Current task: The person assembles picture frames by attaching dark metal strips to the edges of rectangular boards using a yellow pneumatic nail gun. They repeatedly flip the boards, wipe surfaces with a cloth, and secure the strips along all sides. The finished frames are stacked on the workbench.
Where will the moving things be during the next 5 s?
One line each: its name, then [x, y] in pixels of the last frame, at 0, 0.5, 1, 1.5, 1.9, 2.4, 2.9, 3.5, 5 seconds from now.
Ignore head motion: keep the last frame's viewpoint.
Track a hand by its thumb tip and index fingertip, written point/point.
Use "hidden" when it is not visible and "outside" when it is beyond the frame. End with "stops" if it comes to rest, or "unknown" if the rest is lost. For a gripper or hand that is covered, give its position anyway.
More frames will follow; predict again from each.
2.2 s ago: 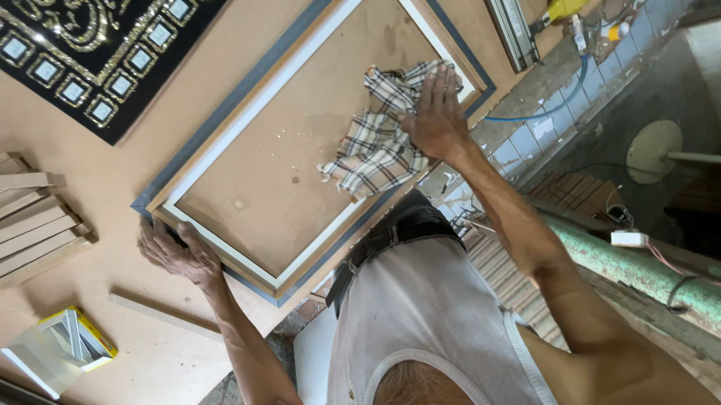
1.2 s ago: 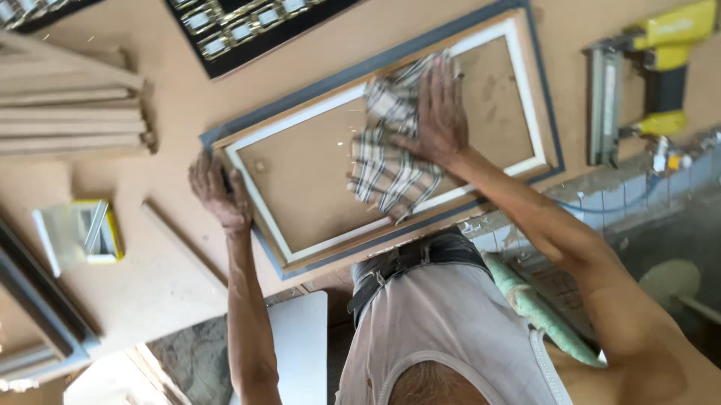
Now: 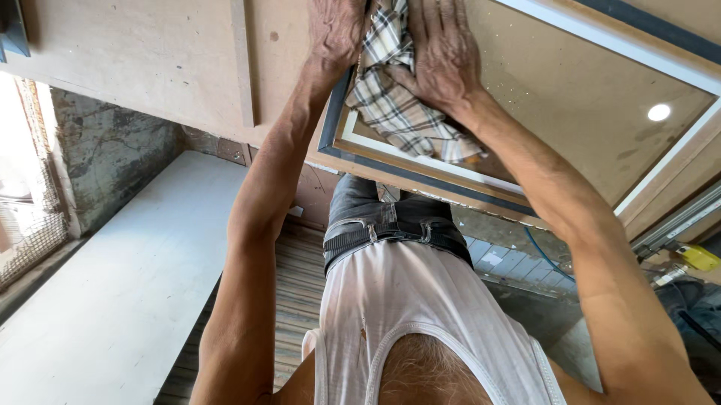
plaid cloth: [397, 96] [388, 102] outside outside stops
dark-edged picture frame with glass: hidden [525, 112] [541, 110] [545, 104] [545, 104] [545, 104] [545, 104] [545, 104] [535, 115]
black calligraphy panel with brown board back: outside outside outside outside outside outside [591, 80] [543, 93] [532, 113]
right hand: [387, 69]/outside [369, 88]/[382, 11] outside outside outside outside outside [629, 176]/[661, 156] [571, 221]/[617, 198]

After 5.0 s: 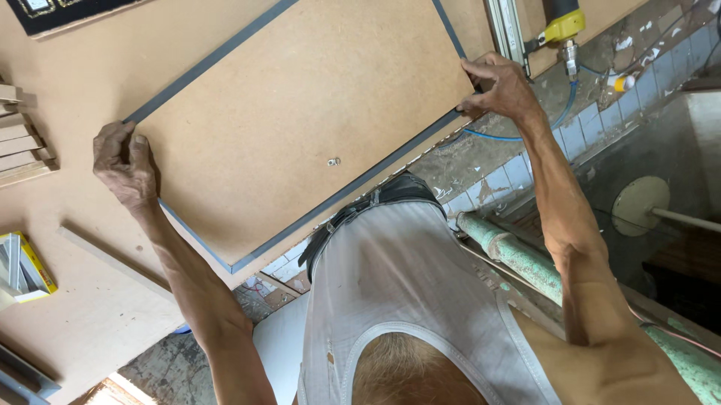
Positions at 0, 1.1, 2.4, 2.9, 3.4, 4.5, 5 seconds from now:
dark-edged picture frame with glass: [302, 113] [289, 116] [284, 136] stops
black calligraphy panel with brown board back: [302, 113] [288, 116] [285, 137] stops
yellow pneumatic nail gun: [541, 25] [541, 25] [523, 19] [507, 47] outside outside outside
left hand: [138, 136]/[131, 119] [275, 233]/[200, 232] unknown
right hand: [460, 108]/[461, 61] outside [573, 76]/[546, 48] [581, 90]/[554, 68] [533, 14]/outside outside outside

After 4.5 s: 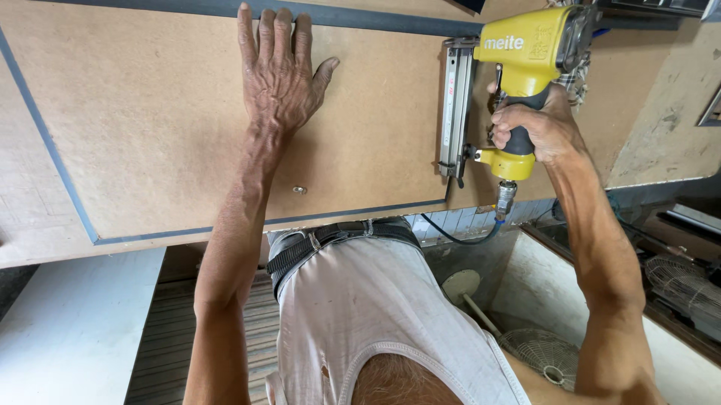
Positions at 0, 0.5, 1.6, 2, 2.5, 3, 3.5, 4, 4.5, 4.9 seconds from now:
yellow pneumatic nail gun: [516, 84] [518, 83] [426, 55] [384, 41] [232, 8] [227, 16] [127, 32] [134, 58] [165, 139] [160, 144]
left hand: [334, 59]/[295, 19] [350, 63]/[310, 25] [338, 63]/[317, 10] [286, 51]/outside [195, 69]/outside [208, 64]/outside [178, 105]/[115, 60] [177, 123]/[123, 88] [173, 167]/[130, 153] [171, 163]/[136, 154]
right hand: [500, 117]/[493, 89] [498, 119]/[497, 92] [417, 106]/[412, 74] [380, 96]/[371, 63] [255, 69]/[241, 37] [252, 87]/[239, 49] [180, 100]/[153, 63] [185, 124]/[163, 85] [207, 187]/[185, 153] [203, 190]/[184, 158]

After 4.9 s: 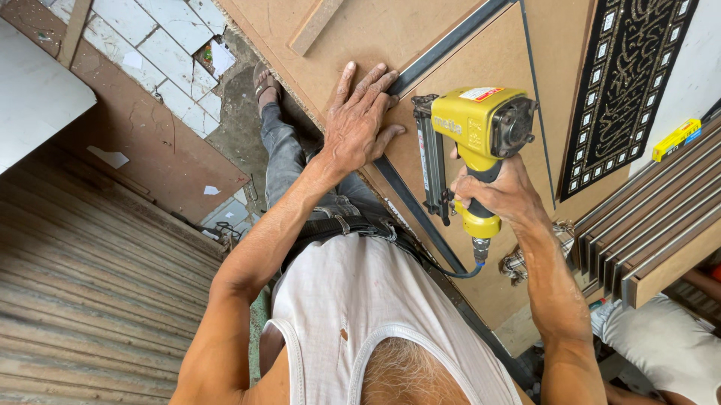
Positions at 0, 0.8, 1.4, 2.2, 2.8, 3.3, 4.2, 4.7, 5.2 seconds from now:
dark-edged picture frame with glass: [479, 169] [479, 169] [479, 169] [479, 169] [479, 169] [479, 169] [467, 160] [440, 181] [608, 281]
black calligraphy panel with brown board back: [479, 169] [479, 169] [479, 169] [479, 169] [479, 169] [479, 169] [469, 162] [442, 183] [608, 281]
yellow pneumatic nail gun: [473, 144] [445, 217] [458, 264] [470, 304] [469, 315] [474, 315] [503, 279] stops
left hand: [401, 132]/[391, 105] [369, 149]/[395, 125] [386, 173]/[411, 158] [396, 206]/[421, 193] [414, 239]/[439, 237] [416, 242]/[440, 240] [398, 101]/[394, 57] [449, 51]/[426, 5] [699, 249]/outside
right hand: [458, 185]/[458, 156] [423, 237]/[423, 211] [425, 280]/[433, 258] [436, 316]/[444, 297] [436, 326]/[442, 309] [440, 326]/[446, 310] [471, 248]/[483, 243] [418, 272]/[418, 272] [538, 311]/[533, 314]

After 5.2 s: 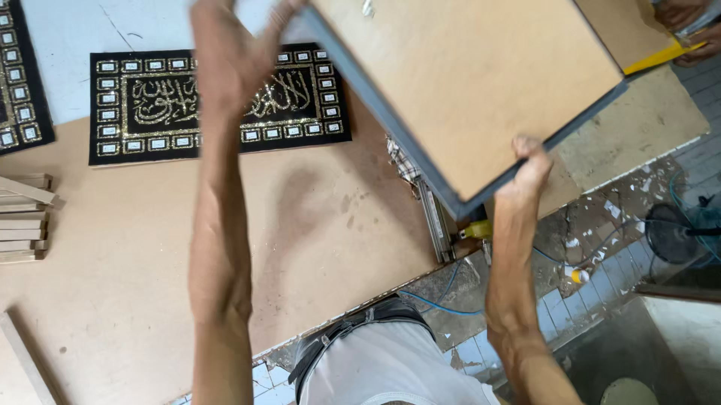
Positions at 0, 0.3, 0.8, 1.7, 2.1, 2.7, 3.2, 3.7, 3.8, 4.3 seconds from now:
dark-edged picture frame with glass: [462, 73] outside outside hidden hidden hidden hidden hidden hidden hidden
black calligraphy panel with brown board back: [462, 73] outside outside hidden hidden hidden hidden hidden hidden hidden
dark-edged picture frame with glass: hidden hidden outside outside outside outside [249, 235] [239, 253] stops
short wooden strip: hidden hidden hidden outside outside outside [82, 339] [150, 292] [158, 287] [147, 304]
left hand: [317, 48]/[299, 18] [288, 226]/[277, 206] [145, 353]/[127, 350] outside outside outside [90, 355]/[101, 335] [161, 323]/[142, 309] [166, 319]/[149, 304] [151, 329]/[155, 326]
right hand: [524, 149]/[531, 153] [542, 3]/[544, 2] [497, 55]/[488, 49] outside outside [41, 268]/[28, 233] [309, 285]/[313, 259] [331, 315]/[329, 310] [344, 304]/[341, 298] [470, 197]/[468, 196]

